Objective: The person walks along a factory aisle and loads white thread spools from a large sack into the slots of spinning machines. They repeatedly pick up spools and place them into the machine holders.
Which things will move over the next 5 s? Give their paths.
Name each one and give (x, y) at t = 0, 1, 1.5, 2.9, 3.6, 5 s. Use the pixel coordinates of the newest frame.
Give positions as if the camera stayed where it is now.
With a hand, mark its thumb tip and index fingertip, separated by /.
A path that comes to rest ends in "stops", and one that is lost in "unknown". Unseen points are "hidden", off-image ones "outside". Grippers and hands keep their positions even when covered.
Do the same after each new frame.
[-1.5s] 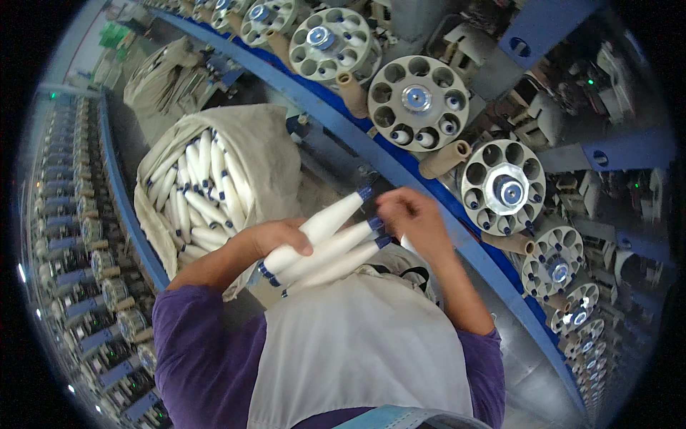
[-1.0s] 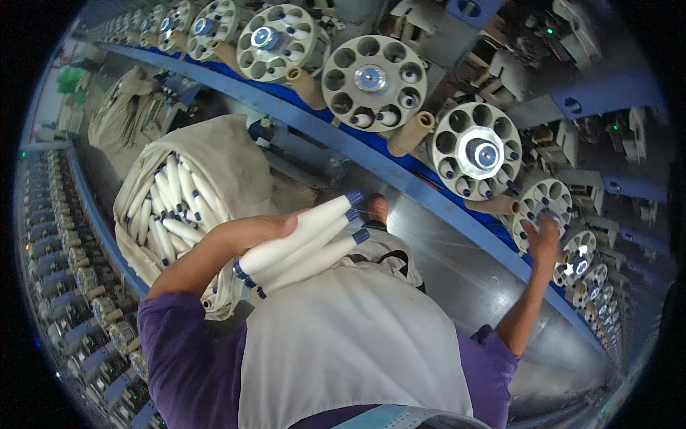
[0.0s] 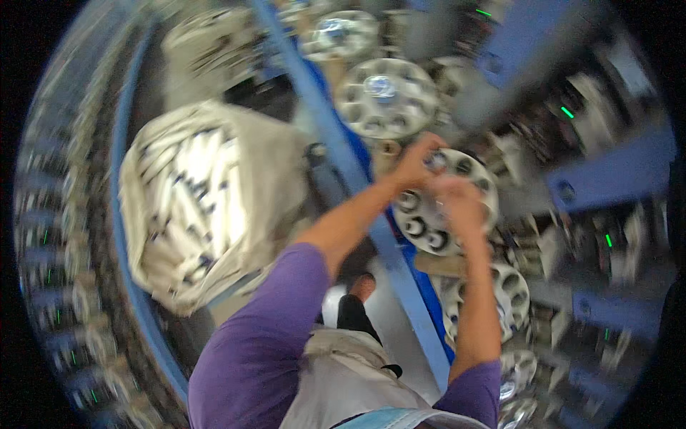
bunch of white thread spools: hidden hidden (203, 139) (340, 374) (354, 372) (515, 305)
left hand: (444, 173)/(443, 148) (199, 165)/(209, 162) (187, 225)/(205, 213) (318, 398)/(338, 374) (347, 395)/(360, 356) (515, 326)/(518, 305)
right hand: (436, 195)/(441, 199) (222, 180)/(215, 185) (210, 146)/(210, 131) (394, 360)/(391, 354) (482, 402)/(487, 400) (501, 355)/(511, 351)

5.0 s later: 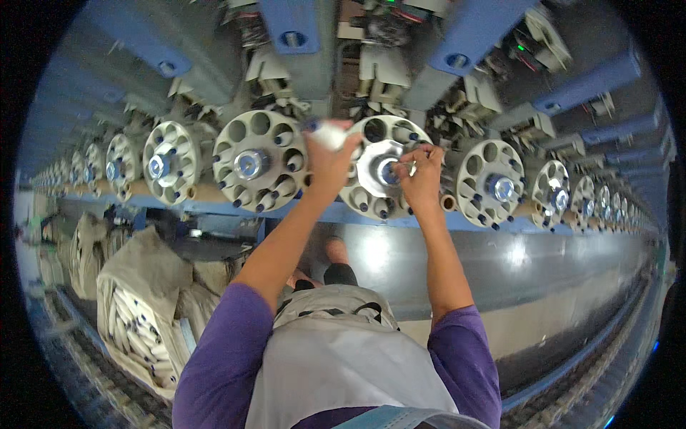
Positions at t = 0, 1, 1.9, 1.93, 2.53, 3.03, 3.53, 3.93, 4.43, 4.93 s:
white thread spool with blue tip: hidden (155, 305) (280, 289) (290, 282) hidden hidden hidden hidden hidden hidden
bunch of white thread spools: hidden hidden hidden hidden hidden hidden hidden hidden (132, 306) (170, 318)
left hand: (359, 143)/(338, 131) (168, 313)/(167, 316) (270, 293)/(280, 294) (287, 284)/(296, 284) (489, 193)/(498, 173) (198, 309)/(187, 300) (140, 313)/(139, 300) (135, 306)/(131, 296) (126, 319)/(134, 302) (153, 327)/(178, 306)
right hand: (403, 171)/(407, 158) (176, 285)/(164, 266) (474, 211)/(478, 212) (496, 206)/(499, 207) (512, 227)/(525, 225) (274, 218)/(272, 198) (156, 306)/(150, 307) (141, 305)/(137, 304) (134, 247)/(136, 248) (182, 300)/(182, 296)

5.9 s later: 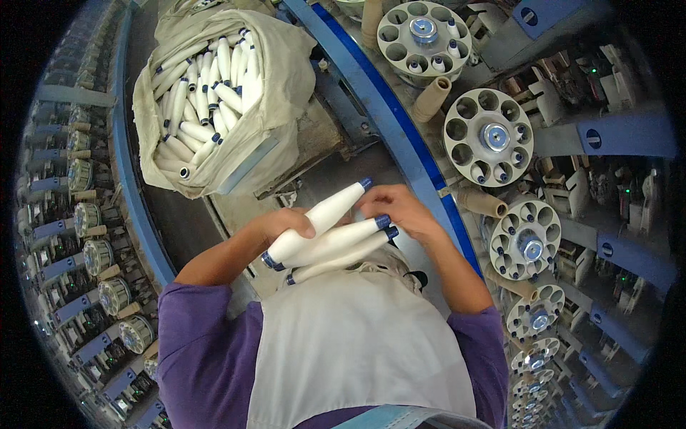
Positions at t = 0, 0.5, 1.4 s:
bunch of white thread spools: (328, 233) (306, 235) (472, 121)
left hand: (312, 236)/(343, 227) (309, 223)/(334, 218) (480, 128)/(473, 103)
right hand: (370, 209)/(367, 210) (521, 243)/(529, 241) (475, 165)/(486, 167)

